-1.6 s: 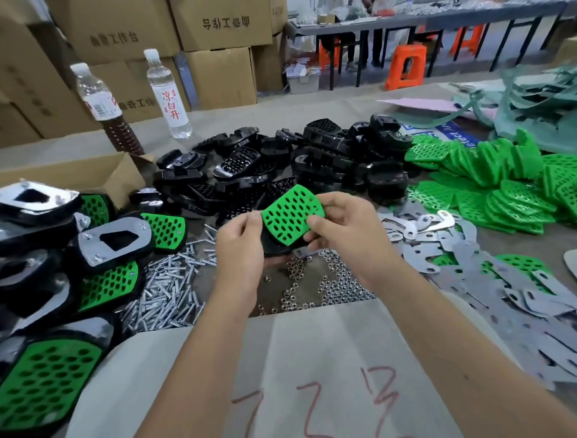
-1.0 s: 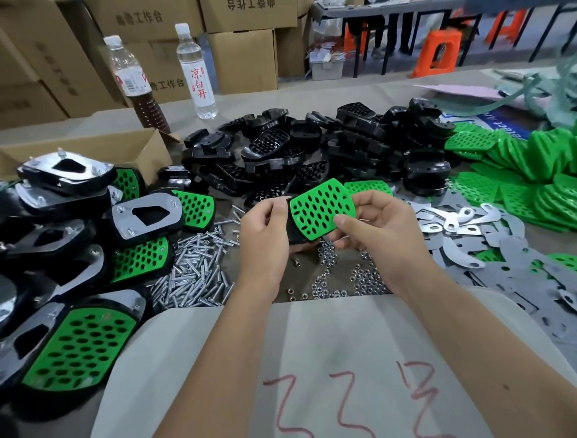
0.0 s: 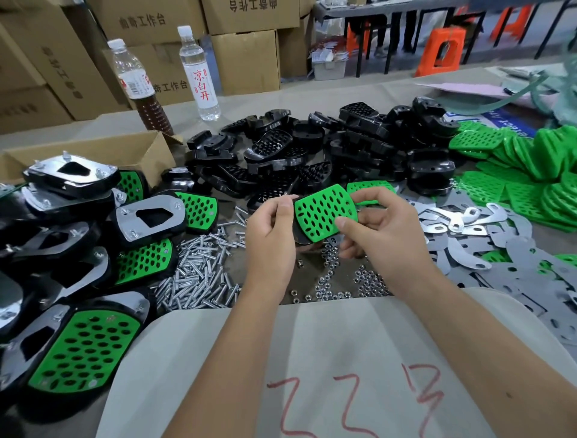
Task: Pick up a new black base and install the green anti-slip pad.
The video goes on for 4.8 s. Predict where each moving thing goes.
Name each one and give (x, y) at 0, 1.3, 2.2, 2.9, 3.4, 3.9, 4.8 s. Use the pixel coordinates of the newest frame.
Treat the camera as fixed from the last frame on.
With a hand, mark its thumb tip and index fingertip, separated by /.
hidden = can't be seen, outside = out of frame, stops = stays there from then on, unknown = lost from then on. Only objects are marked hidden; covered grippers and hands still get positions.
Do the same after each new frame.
black plastic base: (312, 219) (326, 220) (178, 203) (259, 242) (268, 244) (266, 255) (205, 235)
green perforated anti-slip pad: (325, 213) (333, 220) (186, 208) (261, 249) (272, 249) (266, 261) (211, 235)
left hand: (285, 197)/(303, 199) (322, 224)/(316, 204) (172, 183)/(169, 184) (261, 213)/(264, 219) (257, 211)/(246, 237) (263, 228)/(270, 238) (196, 204)/(196, 219)
right hand: (338, 220)/(349, 203) (353, 210)/(336, 209) (234, 240)/(232, 231) (266, 213)/(267, 208) (274, 216)/(279, 219) (273, 235)/(281, 235) (239, 284)/(257, 272)

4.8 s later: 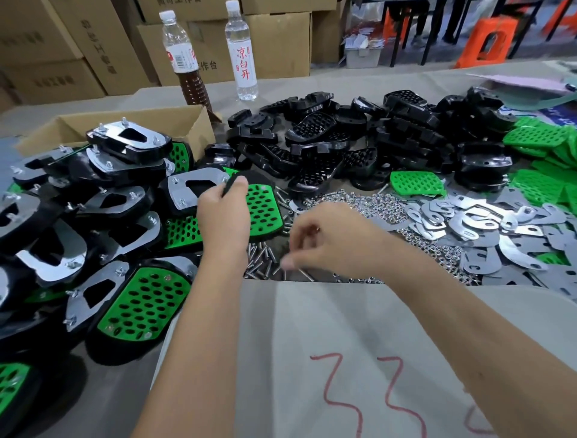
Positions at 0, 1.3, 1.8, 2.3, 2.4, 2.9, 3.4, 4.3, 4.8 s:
black plastic base: (251, 210) (308, 221) (311, 221) (307, 214) (314, 212) (310, 209) (312, 209) (294, 194) (298, 187)
green perforated anti-slip pad: (256, 210) (310, 222) (312, 221) (307, 215) (314, 213) (308, 209) (309, 208) (295, 199) (302, 191)
silver screw: hidden (312, 198) (315, 195) (310, 188) (319, 180) (316, 179) (317, 188) (283, 174) (288, 173)
left hand: (245, 178)/(243, 193) (308, 207)/(309, 191) (315, 206)/(312, 186) (310, 201)/(305, 178) (315, 201)/(311, 176) (314, 200)/(308, 173) (321, 204)/(313, 178) (288, 205)/(269, 179) (303, 208)/(285, 172)
right hand: (281, 260)/(299, 251) (321, 192)/(332, 201) (325, 192)/(332, 200) (319, 186)/(328, 195) (324, 177)/(335, 186) (324, 175)/(341, 197) (322, 181)/(335, 210) (320, 209)/(319, 214) (317, 204)/(318, 207)

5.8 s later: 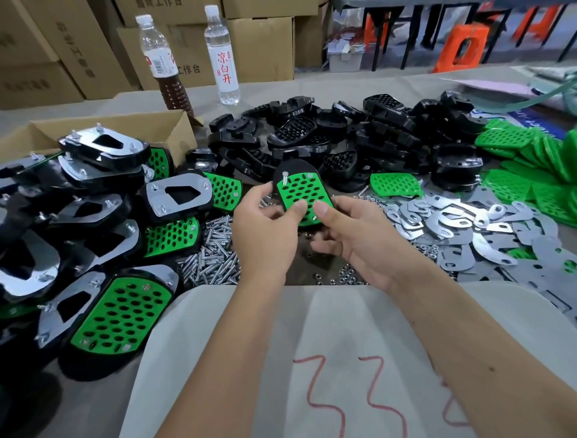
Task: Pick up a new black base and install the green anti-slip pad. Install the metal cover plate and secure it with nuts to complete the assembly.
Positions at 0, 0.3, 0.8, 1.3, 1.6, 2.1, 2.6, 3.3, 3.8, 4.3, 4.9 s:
black plastic base: (302, 194) (306, 196) (308, 189) (299, 205) (302, 201) (320, 202) (385, 200) (460, 226) (381, 221) (364, 216) (363, 213)
green perforated anti-slip pad: (305, 199) (310, 201) (311, 197) (303, 210) (305, 206) (321, 208) hidden hidden hidden hidden hidden
curved metal cover plate: hidden hidden hidden hidden hidden hidden hidden outside (467, 166) (384, 208) (383, 208)
silver screw: (310, 177) (315, 179) (316, 173) (305, 186) (306, 181) (337, 182) (365, 183) (444, 203) (367, 201) (356, 190) (352, 197)
silver screw: (285, 178) (291, 180) (291, 175) hidden hidden hidden (393, 173) (476, 202) (394, 199) (389, 198) (383, 197)
silver screw: hidden hidden hidden hidden hidden hidden (397, 220) (469, 254) (393, 247) (372, 243) (374, 247)
left hand: (304, 199)/(279, 182) (309, 201)/(285, 184) (303, 195)/(286, 180) (276, 173)/(288, 196) (278, 184)/(287, 191) (310, 170)/(308, 194) (396, 195)/(400, 187) (476, 226)/(472, 214) (386, 222)/(384, 209) (359, 218)/(374, 201) (358, 214)/(371, 197)
right hand: (316, 206)/(304, 209) (317, 210)/(307, 207) (313, 211)/(310, 208) (308, 221)/(304, 218) (314, 215)/(307, 213) (332, 222)/(350, 195) (456, 222)/(473, 216) outside (461, 189)/(480, 179) (388, 211)/(398, 199) (389, 210)/(391, 201)

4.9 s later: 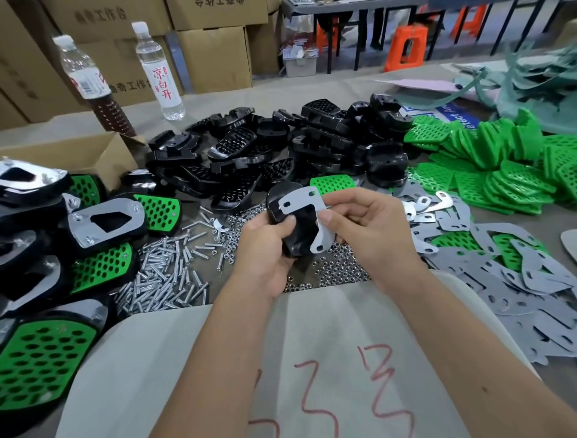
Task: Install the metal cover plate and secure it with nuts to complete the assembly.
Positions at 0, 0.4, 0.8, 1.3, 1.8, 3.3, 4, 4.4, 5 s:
black plastic base: (298, 219) (298, 221) (296, 220) (297, 224) (296, 229) (306, 218) (313, 217) (437, 171) (431, 172)
curved metal cover plate: (316, 213) (312, 217) (311, 216) (311, 221) (310, 226) (320, 215) (324, 216) (453, 169) (447, 170)
silver screw: (287, 205) (286, 210) (282, 209) (286, 210) (283, 215) (296, 203) (300, 204) (440, 147) (435, 149)
silver screw: (315, 202) (310, 201) (308, 199) (309, 203) (307, 209) (320, 198) (325, 200) (465, 158) (458, 160)
silver screw: (312, 251) (313, 255) (313, 253) (314, 253) (309, 260) (317, 252) (317, 253) (421, 192) (411, 191)
left hand: (295, 221)/(304, 203) (298, 222)/(306, 206) (296, 220)/(303, 204) (303, 248)/(308, 212) (300, 257)/(310, 218) (304, 214)/(308, 211) (302, 210)/(309, 205) (356, 215)/(378, 189) (350, 183)/(343, 187)
right hand: (320, 215)/(320, 206) (315, 221)/(320, 226) (313, 218)/(315, 226) (313, 219)/(319, 228) (312, 223)/(319, 233) (317, 216)/(331, 225) (322, 216)/(315, 199) (440, 174)/(435, 165) (434, 173)/(432, 165)

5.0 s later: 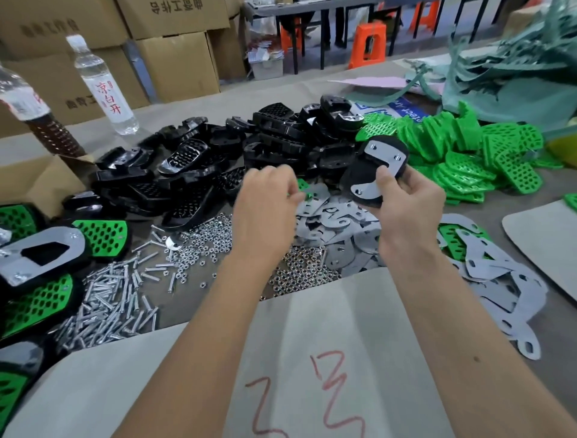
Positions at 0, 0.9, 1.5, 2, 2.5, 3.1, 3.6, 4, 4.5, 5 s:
black plastic base: (374, 172) (273, 214) (257, 229) (258, 230) (251, 231) (237, 216) (222, 238) (245, 250) stops
curved metal cover plate: (389, 168) (284, 213) (269, 226) (270, 226) (263, 229) (250, 208) (233, 230) (257, 244) stops
curved metal cover plate: hidden (235, 236) (240, 239) (243, 235) (238, 235) (228, 220) (211, 239) (232, 248) stops
silver screw: (375, 149) (259, 201) hidden hidden hidden (220, 204) (204, 218) (237, 225) stops
silver screw: (398, 158) (283, 196) (266, 207) (266, 208) (260, 209) (240, 192) (226, 214) (259, 231) hidden hidden
silver screw: (358, 191) (277, 249) (269, 259) (267, 262) (260, 267) (260, 238) (234, 256) (243, 277) stops
left hand: (299, 188)/(291, 194) (215, 208)/(212, 205) (241, 216)/(235, 210) (248, 216)/(232, 206) (249, 208)/(221, 219) (229, 216)/(227, 222) (217, 228)/(209, 229) (245, 239)/(234, 238) (245, 231)/(227, 240) (247, 231)/(224, 241)
right hand: (378, 172)/(374, 165) (279, 216)/(279, 198) (265, 228)/(262, 210) (267, 228)/(259, 214) (263, 231)/(256, 211) (264, 221)/(262, 219) (266, 267)/(268, 270) (264, 221)/(260, 220) (263, 221)/(259, 220) (265, 230)/(263, 225)

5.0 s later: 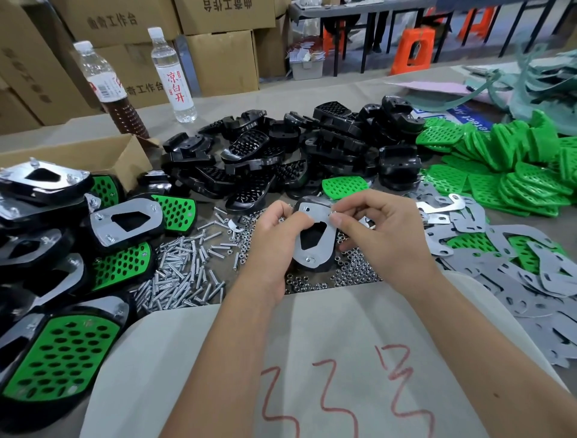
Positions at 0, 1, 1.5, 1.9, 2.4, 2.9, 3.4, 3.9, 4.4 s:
left hand: (314, 219)/(294, 226) (316, 219)/(303, 221) (317, 218)/(300, 223) (317, 221)/(306, 221) (327, 218)/(305, 226) (322, 219)/(302, 224) (324, 222)/(300, 227) (323, 216)/(301, 223) (314, 217)/(289, 227)
right hand: (332, 220)/(333, 215) (327, 220)/(334, 217) (329, 216)/(332, 214) (338, 219)/(327, 212) (331, 221)/(341, 220) (334, 218)/(334, 217) (333, 218)/(339, 220) (337, 206)/(338, 204) (330, 208)/(329, 210)

